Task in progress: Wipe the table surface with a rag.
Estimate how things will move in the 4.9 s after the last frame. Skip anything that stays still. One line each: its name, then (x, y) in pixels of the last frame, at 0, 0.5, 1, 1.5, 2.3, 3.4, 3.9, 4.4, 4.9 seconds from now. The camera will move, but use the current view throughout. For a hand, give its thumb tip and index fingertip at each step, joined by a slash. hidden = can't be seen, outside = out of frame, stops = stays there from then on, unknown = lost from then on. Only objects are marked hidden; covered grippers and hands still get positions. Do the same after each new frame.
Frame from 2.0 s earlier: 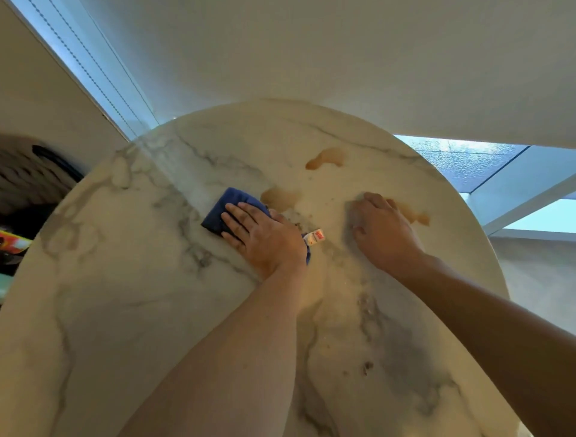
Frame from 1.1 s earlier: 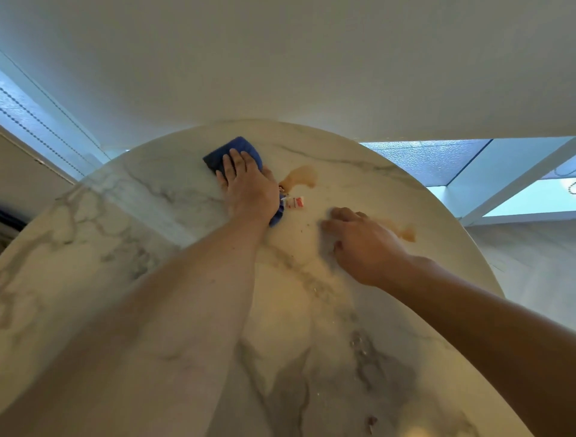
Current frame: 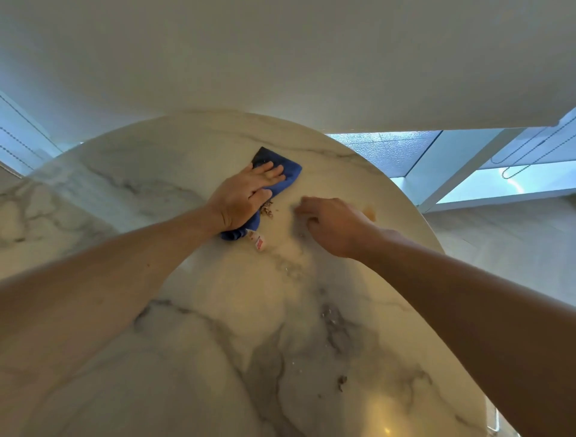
blue rag: (267, 187) (278, 259) (298, 391) outside (325, 360) (293, 194) (315, 166) (355, 199) (392, 255)
left hand: (265, 190)/(281, 174) (281, 269)/(292, 244) (302, 412)/(304, 359) outside (350, 354)/(293, 334) (309, 186)/(280, 177) (324, 159)/(317, 140) (365, 204)/(357, 184) (405, 267)/(394, 239)
right hand: (313, 218)/(296, 211) (371, 280)/(364, 264) (420, 366)/(403, 344) (460, 393)/(438, 368) (421, 219)/(417, 220) (414, 211)/(412, 225) (416, 210)/(413, 224) (417, 210)/(408, 222) (438, 212)/(423, 212)

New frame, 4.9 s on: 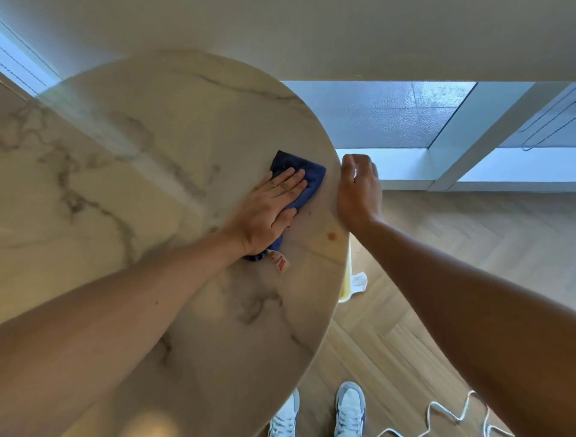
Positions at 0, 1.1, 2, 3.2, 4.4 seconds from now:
blue rag: (290, 194) (258, 304) (336, 203) (369, 218) (350, 258)
left hand: (295, 205)/(301, 181) (275, 300)/(244, 279) (348, 205)/(331, 178) (384, 224)/(367, 202) (304, 230)/(336, 241)
right hand: (351, 158)/(345, 160) (432, 308)/(418, 310) (487, 410)/(467, 421) (479, 417)/(459, 424) (531, 436)/outside

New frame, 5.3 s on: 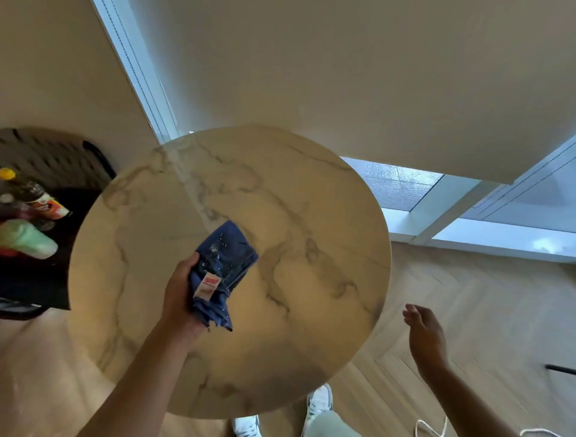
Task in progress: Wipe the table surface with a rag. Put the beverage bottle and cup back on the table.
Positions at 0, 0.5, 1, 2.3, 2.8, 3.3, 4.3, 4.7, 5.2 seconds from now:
blue rag: (220, 270) (147, 283) (30, 266) (90, 244) stops
yellow-capped bottle of dark liquid: (38, 197) (38, 197) (38, 197) (38, 197) (38, 197) (38, 197) (15, 167) (104, 130) (212, 131)
green lidded cup: (27, 239) (27, 239) (27, 239) (27, 239) (27, 239) (25, 233) outside (42, 168) (137, 184)
left hand: (206, 256)/(222, 266) (119, 270)/(136, 278) (2, 250)/(18, 260) (61, 236)/(68, 239) (8, 261)/(13, 262) (10, 229)/outside outside (33, 166)/(37, 125) (141, 190)/(152, 149)
right hand: (411, 305)/(404, 306) (320, 255)/(314, 254) (173, 225)/(164, 225) (114, 227)/(108, 225) (48, 229)/(46, 231) (5, 205)/(18, 198) outside (72, 76)/(94, 76) (197, 87)/(213, 86)

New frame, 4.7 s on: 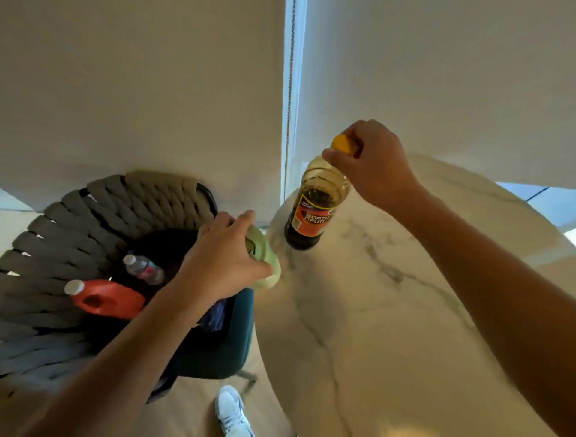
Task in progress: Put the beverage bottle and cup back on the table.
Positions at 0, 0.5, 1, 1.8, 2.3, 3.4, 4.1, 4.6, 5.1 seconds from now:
yellow-capped bottle of dark liquid: (318, 200) (424, 186) (422, 178) (422, 178) (405, 174) (392, 172) stops
green lidded cup: (261, 258) (387, 276) (437, 244) (486, 205) (489, 204) (488, 211) stops
orange jug with white cap: (108, 298) (108, 298) (108, 298) (108, 298) (108, 298) (108, 298) (119, 301) (129, 308) (179, 304)
small clear water bottle with pink label: (145, 269) (145, 269) (145, 269) (145, 269) (145, 269) (145, 269) (145, 269) (145, 271) (235, 258)
left hand: (273, 265)/(255, 206) (412, 288)/(400, 227) (461, 259)/(453, 206) (414, 214)/(378, 186) (410, 200)/(384, 177) (232, 270)/(228, 265) (102, 298)/(97, 298) (109, 297)/(110, 297) (145, 308)/(160, 292)
right hand: (326, 148)/(340, 143) (444, 141)/(454, 137) (432, 295)/(437, 243) (468, 211)/(503, 203) (472, 210)/(508, 195) (287, 273)/(290, 270) (128, 265)/(141, 246) (126, 268)/(129, 259) (217, 253)/(236, 249)

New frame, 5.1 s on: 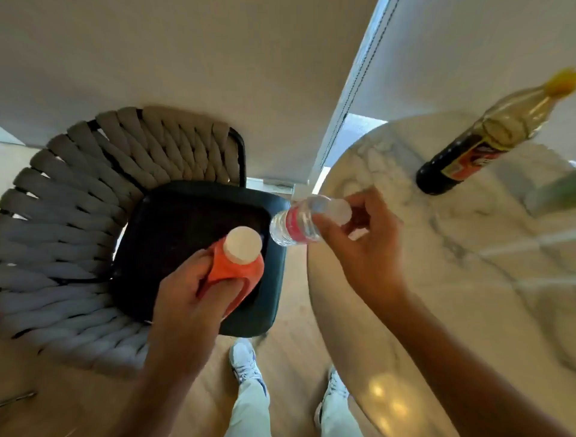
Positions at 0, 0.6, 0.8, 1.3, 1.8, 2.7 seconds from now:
orange jug with white cap: (236, 268) (462, 222) (485, 187) (470, 162) (481, 157) (482, 149)
small clear water bottle with pink label: (304, 222) (575, 245) outside (536, 187) (538, 175) (543, 181)
left hand: (246, 283)/(250, 262) outside outside (567, 146)/(557, 160) (574, 143)/outside outside
right hand: (316, 217)/(337, 215) outside outside outside outside outside

